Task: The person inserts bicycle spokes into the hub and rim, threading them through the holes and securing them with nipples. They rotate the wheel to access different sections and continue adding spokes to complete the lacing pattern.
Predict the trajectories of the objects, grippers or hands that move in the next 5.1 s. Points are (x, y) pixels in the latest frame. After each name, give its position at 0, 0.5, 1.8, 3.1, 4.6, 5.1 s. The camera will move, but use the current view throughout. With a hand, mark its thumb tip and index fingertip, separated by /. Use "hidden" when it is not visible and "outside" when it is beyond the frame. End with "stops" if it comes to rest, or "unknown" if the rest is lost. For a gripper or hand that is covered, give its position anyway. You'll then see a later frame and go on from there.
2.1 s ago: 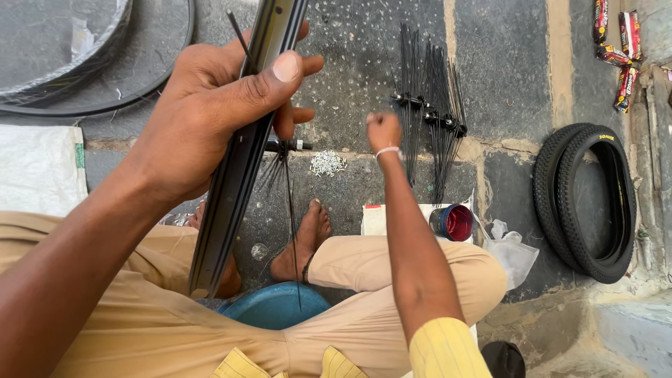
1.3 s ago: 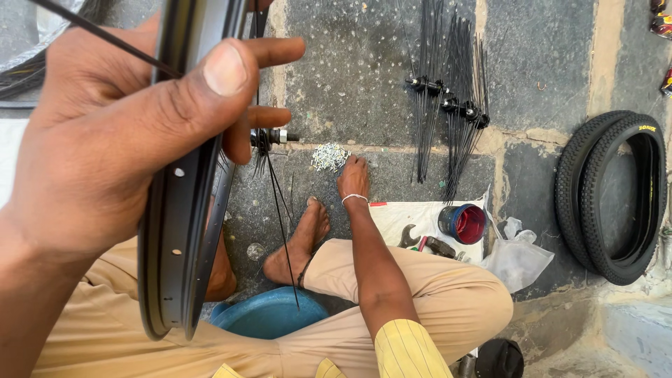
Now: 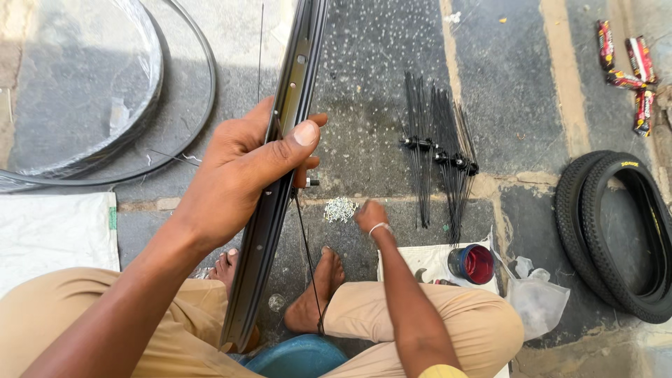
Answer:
black bicycle rim: (275, 173) (279, 183) (262, 205) (269, 202) (269, 184) (274, 186)
black wheel hub with spokes: (302, 183) hidden hidden hidden (228, 194) (233, 192)
left hand: (306, 139)/(321, 132) (333, 138)/(336, 132) (324, 162)/(319, 185) (331, 165)/(332, 153) (349, 130)/(348, 155) (358, 132)/(358, 151)
right hand: (358, 201)/(362, 200) outside outside/(364, 16) (304, 12)/(355, 16) (352, 116)/(327, 104) (358, 126)/(336, 113)

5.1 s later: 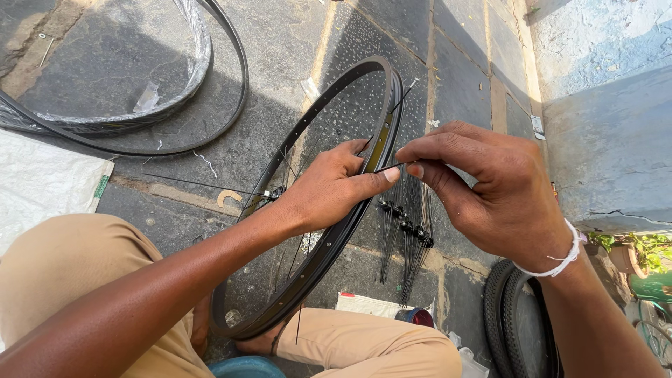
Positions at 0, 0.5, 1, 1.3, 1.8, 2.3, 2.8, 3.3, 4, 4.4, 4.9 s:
left hand: (396, 176)/(379, 193) (394, 178)/(374, 195) (373, 173)/(365, 183) (369, 171)/(361, 182) (374, 169)/(364, 176) (369, 177)/(366, 178) (375, 182)/(372, 187) (379, 183)/(364, 194) (381, 188)/(374, 188) (379, 188)/(367, 191) (373, 192)/(374, 186)
right hand: (416, 169)/(407, 156) (405, 184)/(416, 144) (386, 159)/(405, 153) (375, 149)/(401, 160) (394, 166)/(388, 150) (383, 165)/(396, 158) (381, 169)/(400, 166) (405, 195)/(399, 169) (398, 191)/(398, 175) (399, 190)/(402, 173) (401, 196)/(406, 182)

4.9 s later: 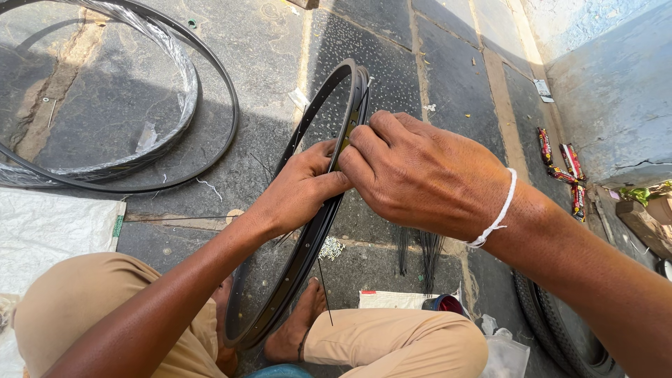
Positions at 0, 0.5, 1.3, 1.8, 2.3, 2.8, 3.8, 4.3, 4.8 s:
black bicycle rim: (299, 205) (294, 203) (286, 217) (286, 220) (286, 219) (283, 218) (295, 210) (303, 201) (301, 190)
black wheel hub with spokes: hidden hidden (228, 230) (236, 222) (244, 215) (239, 218) hidden hidden hidden
left hand: (353, 177)/(355, 171) (363, 163)/(358, 168) (355, 201)/(347, 208) (361, 198)/(348, 213) (359, 201)/(346, 209) (360, 191)/(345, 210) (349, 175)/(348, 189) (341, 156)/(335, 173) (329, 154)/(334, 160)
right hand: (373, 174)/(375, 158) (357, 126)/(376, 176) (380, 212)/(400, 211) (361, 182)/(390, 225) (380, 198)/(389, 184) (340, 172)/(368, 181) (371, 184)/(381, 188) (334, 258)/(338, 253) (338, 248)/(340, 244)

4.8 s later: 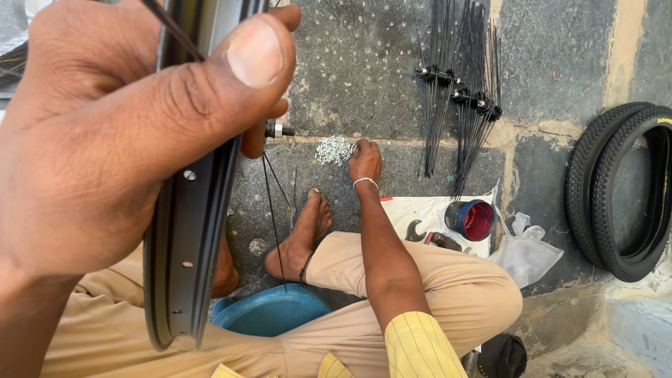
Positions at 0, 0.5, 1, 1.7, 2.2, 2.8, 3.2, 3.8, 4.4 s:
black bicycle rim: (200, 173) (219, 121) (213, 140) (208, 146) (215, 152) (215, 152) (223, 147) (226, 158) (227, 138)
black wheel hub with spokes: hidden hidden (137, 143) (140, 143) (150, 145) (147, 140) (158, 140) (158, 145) (226, 174)
left hand: (265, 54)/(299, 60) (293, 35)/(299, 82) (353, 25)/(326, 101) (378, 21)/(310, 116) (387, 31)/(317, 126) (380, 23)/(311, 120) (388, 34)/(334, 113) (403, 55)/(338, 138) (361, 29)/(298, 104)
right hand: (356, 144)/(359, 139) outside unknown

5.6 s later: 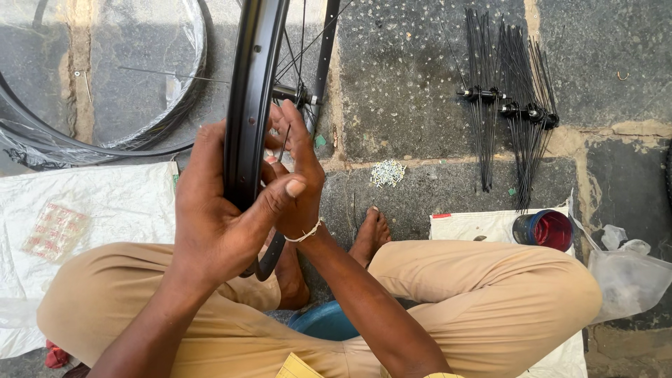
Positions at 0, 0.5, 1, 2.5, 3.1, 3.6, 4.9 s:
black bicycle rim: (268, 126) (264, 114) (246, 107) (275, 101) (272, 121) (273, 117) (294, 117)
black wheel hub with spokes: (292, 94) (294, 91) (289, 84) (297, 97) (301, 126) (312, 124) hidden
left hand: (297, 181)/(259, 129) (294, 166)/(259, 127) (279, 147)/(241, 113) (317, 184)/(295, 93) (303, 173)/(292, 105) (292, 170)/(291, 101) (315, 181)/(315, 128)
right hand: (255, 161)/(288, 111) (289, 122)/(297, 134) (302, 111)/(310, 115) (301, 120)/(292, 111) (280, 175)/(276, 165) (281, 172)/(279, 158) (393, 173)/(398, 176)

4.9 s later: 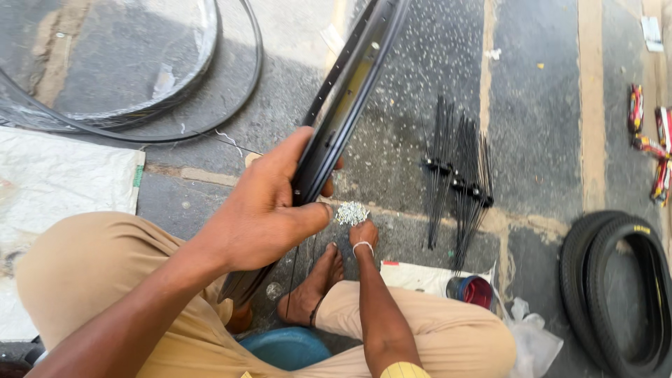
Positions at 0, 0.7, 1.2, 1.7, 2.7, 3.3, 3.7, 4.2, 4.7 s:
black bicycle rim: (320, 152) (299, 156) (287, 164) (288, 164) (287, 165) (303, 146) (321, 146) (346, 150) (327, 158)
black wheel hub with spokes: hidden (247, 164) (247, 170) (246, 172) (244, 173) (251, 152) (268, 153) (271, 154) (273, 156)
left hand: (324, 212)/(334, 166) (333, 195)/(339, 150) (338, 202)/(339, 157) (343, 202)/(338, 165) (345, 201)/(334, 166) (339, 230)/(331, 158) (333, 206)/(329, 161) (348, 219)/(339, 166) (346, 212)/(340, 165)
right hand: (355, 217)/(359, 220) (424, 117)/(419, 103) (363, 125)/(345, 98) (312, 134)/(322, 115) (341, 103)/(388, 121) (357, 38)/(395, 62) (434, 88)/(423, 107) (366, 213)/(371, 210) (384, 184)/(383, 186)

